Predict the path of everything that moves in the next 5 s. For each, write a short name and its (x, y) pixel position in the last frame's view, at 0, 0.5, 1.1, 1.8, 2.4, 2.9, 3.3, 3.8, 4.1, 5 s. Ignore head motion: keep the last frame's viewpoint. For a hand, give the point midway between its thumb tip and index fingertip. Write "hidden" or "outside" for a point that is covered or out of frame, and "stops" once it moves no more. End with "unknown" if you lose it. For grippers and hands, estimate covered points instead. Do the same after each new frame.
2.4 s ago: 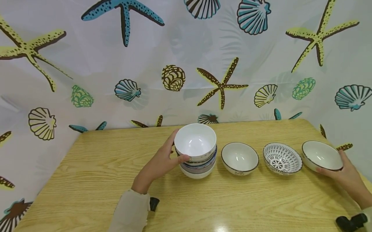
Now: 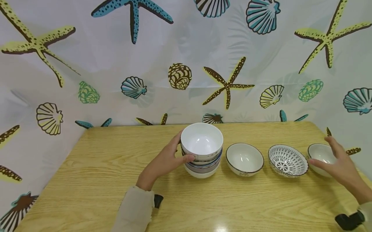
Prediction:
right hand: (295, 144) (280, 143) (263, 146) (248, 147) (232, 146) (221, 144) (212, 142) (199, 138) (197, 136) (195, 138)

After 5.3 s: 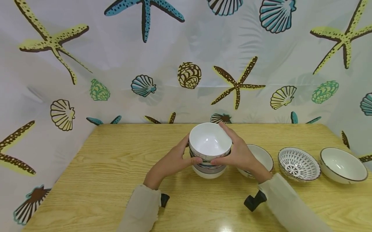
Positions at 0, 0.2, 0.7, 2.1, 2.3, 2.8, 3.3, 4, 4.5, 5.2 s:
white bowl with faint outer pattern: (210, 141) (210, 141) (212, 136) (218, 153) (219, 159) (221, 179) (220, 190) (212, 205) stops
right hand: (202, 138) (202, 138) (204, 133) (212, 149) (213, 155) (215, 171) (213, 181) (205, 192) (203, 194) (204, 195)

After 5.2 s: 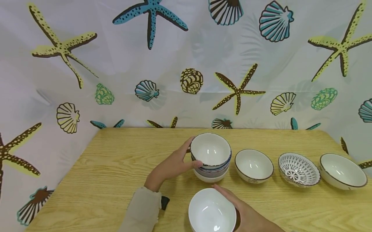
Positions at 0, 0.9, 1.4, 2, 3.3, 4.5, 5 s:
right hand: (205, 199) (206, 197) (215, 182) (215, 161) (202, 146) (202, 146) (204, 144)

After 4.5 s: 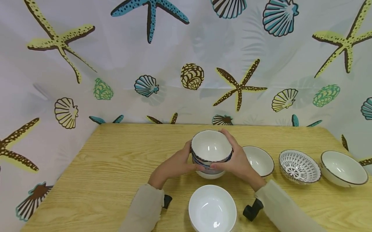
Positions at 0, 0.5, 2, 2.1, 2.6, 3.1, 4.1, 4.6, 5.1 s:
cream bowl with dark speckled rim: (212, 147) (213, 145) (212, 146) (212, 147) (213, 146) (218, 143) (236, 144) (245, 151) (258, 165)
right hand: (203, 143) (205, 141) (204, 143) (204, 143) (205, 144) (210, 140) (225, 141) (234, 148) (247, 162)

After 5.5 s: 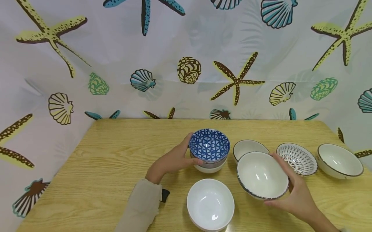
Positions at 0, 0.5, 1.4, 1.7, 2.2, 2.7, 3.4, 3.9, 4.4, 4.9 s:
cream bowl with dark speckled rim: (263, 176) (264, 190) (266, 201) stops
right hand: (251, 170) (252, 182) (252, 187) (254, 189) (255, 191) (256, 187) (252, 174) (243, 158) (230, 148) (222, 142)

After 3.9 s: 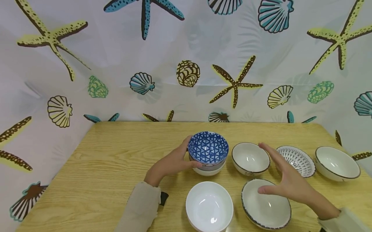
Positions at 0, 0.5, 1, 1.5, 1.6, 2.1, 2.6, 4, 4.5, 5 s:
blue triangle-patterned bowl: (208, 149) (208, 149) (208, 149) (208, 149) (208, 149) (208, 149) (208, 149) (208, 149) (209, 147) (215, 142)
right hand: (241, 160) (229, 150) (221, 145) (209, 144) (209, 144) (204, 144) (201, 143) (200, 144) (202, 142) (208, 137)

